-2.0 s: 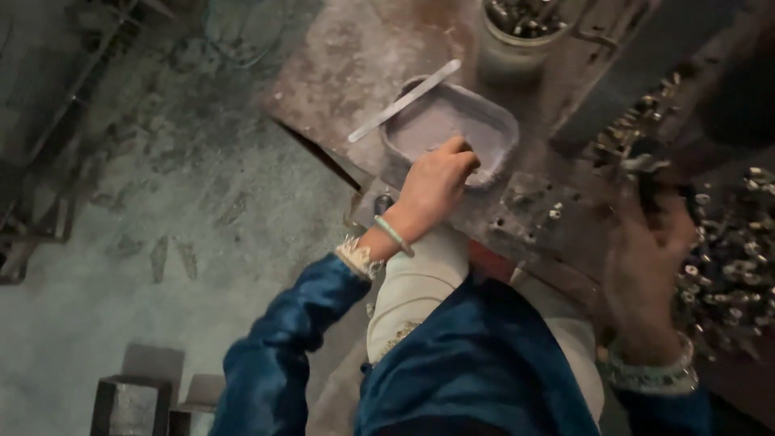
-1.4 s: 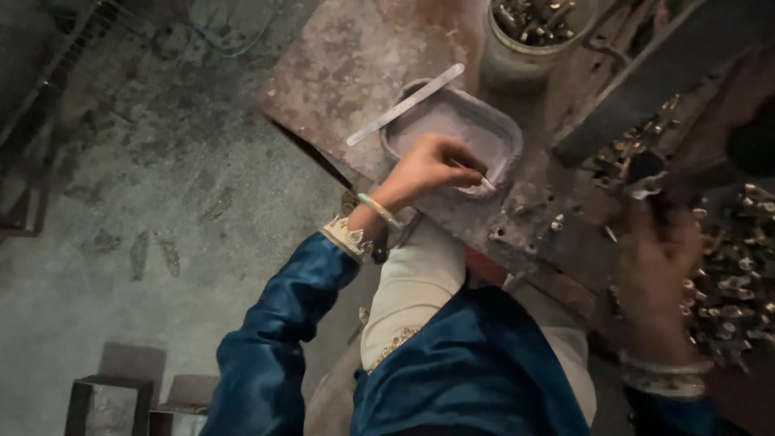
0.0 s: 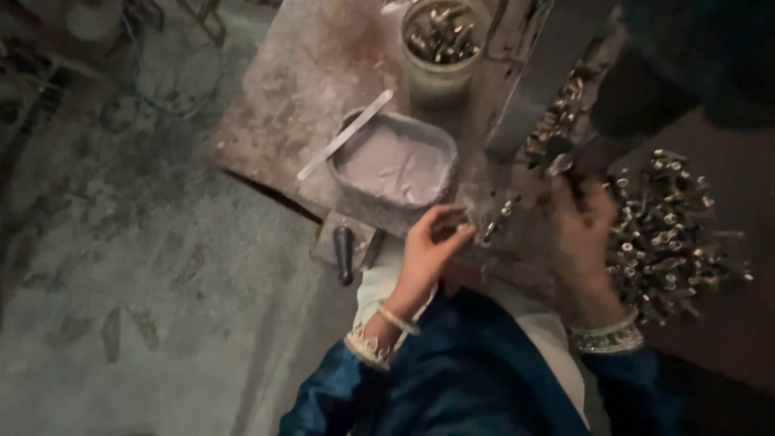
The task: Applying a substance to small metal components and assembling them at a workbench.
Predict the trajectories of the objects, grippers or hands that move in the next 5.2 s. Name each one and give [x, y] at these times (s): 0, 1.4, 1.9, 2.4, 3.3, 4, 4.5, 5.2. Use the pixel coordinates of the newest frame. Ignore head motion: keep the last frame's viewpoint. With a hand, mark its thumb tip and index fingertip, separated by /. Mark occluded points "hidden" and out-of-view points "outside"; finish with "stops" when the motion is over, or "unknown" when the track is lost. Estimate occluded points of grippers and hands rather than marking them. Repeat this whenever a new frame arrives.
dark handheld tool with metal tip: [567, 173] [524, 208] [525, 199] [554, 190] [546, 165] [558, 160] [553, 174] [570, 176]
small metal fitting: [506, 208] [506, 208] [500, 211] [543, 187] hidden hidden hidden hidden
left hand: [471, 229]/[465, 206] [457, 146]/[461, 117] [499, 222]/[499, 206] [537, 197]/[531, 172] [550, 202]/[531, 198] [483, 267]/[494, 222] [517, 283]/[523, 272] [419, 196]/[422, 193]
right hand: [557, 182]/[557, 187] [532, 236]/[515, 210] [527, 221]/[525, 194] [543, 197]/[539, 179] [540, 178]/[535, 162] [553, 180]/[543, 161] [545, 180]/[540, 171] [559, 186]/[562, 183]

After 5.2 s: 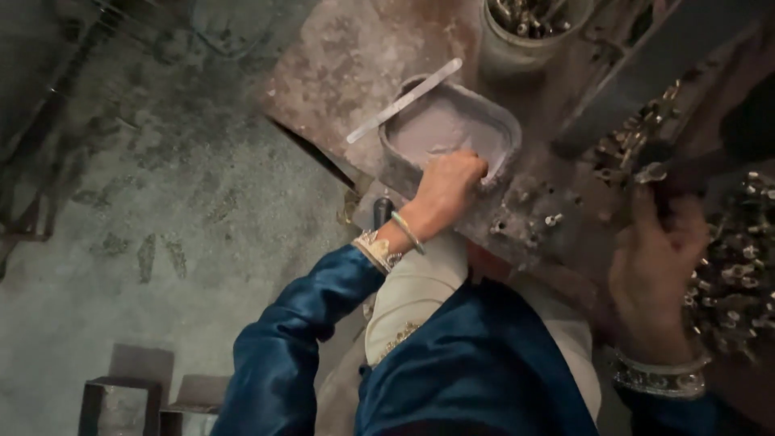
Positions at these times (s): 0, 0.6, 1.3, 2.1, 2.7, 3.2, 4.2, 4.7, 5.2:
dark handheld tool with metal tip: [654, 182] [647, 180] [638, 172] [632, 170] [594, 210] [565, 209] [621, 169] [617, 162] [639, 148]
small metal pin: [486, 179] [514, 233] hidden hidden hidden hidden hidden hidden hidden
left hand: [472, 179]/[476, 177] [503, 243]/[505, 231] [527, 202]/[527, 184] [547, 198]/[543, 161] [543, 208]/[552, 189] [521, 185]/[528, 165] [566, 242]/[585, 232] [643, 241]/[672, 214] [556, 264]/[566, 261]
right hand: [638, 191]/[642, 188] [631, 190]/[635, 197] [624, 179]/[623, 175] [618, 180]/[618, 170] [574, 231]/[574, 215] [554, 231]/[563, 211] [618, 173]/[614, 165] [608, 177]/[603, 162] [634, 165]/[623, 145]

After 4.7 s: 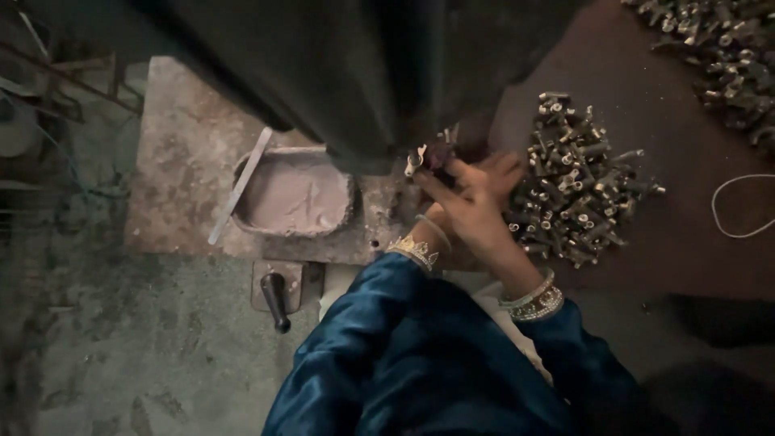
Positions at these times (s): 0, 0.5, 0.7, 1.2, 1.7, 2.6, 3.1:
dark handheld tool with metal tip: [429, 161] [429, 147] [423, 142] [437, 144] [442, 159] [450, 161] [452, 163]
small metal fitting: hidden [458, 272] [446, 260] [427, 241] [408, 223] stops
small metal pin: hidden hidden hidden hidden hidden [360, 217] [401, 248]
left hand: [507, 201]/[514, 168] [444, 262]/[454, 252] [440, 255]/[452, 248] [416, 260]/[406, 196] [461, 246]/[471, 229] [347, 227]/[349, 218] [402, 263]/[396, 253]
right hand: [425, 179]/[423, 164] [433, 164]/[419, 150] [425, 166]/[413, 160] [437, 170]/[429, 158] [431, 173]/[427, 157] [442, 175]/[443, 166] [445, 174]/[446, 166]

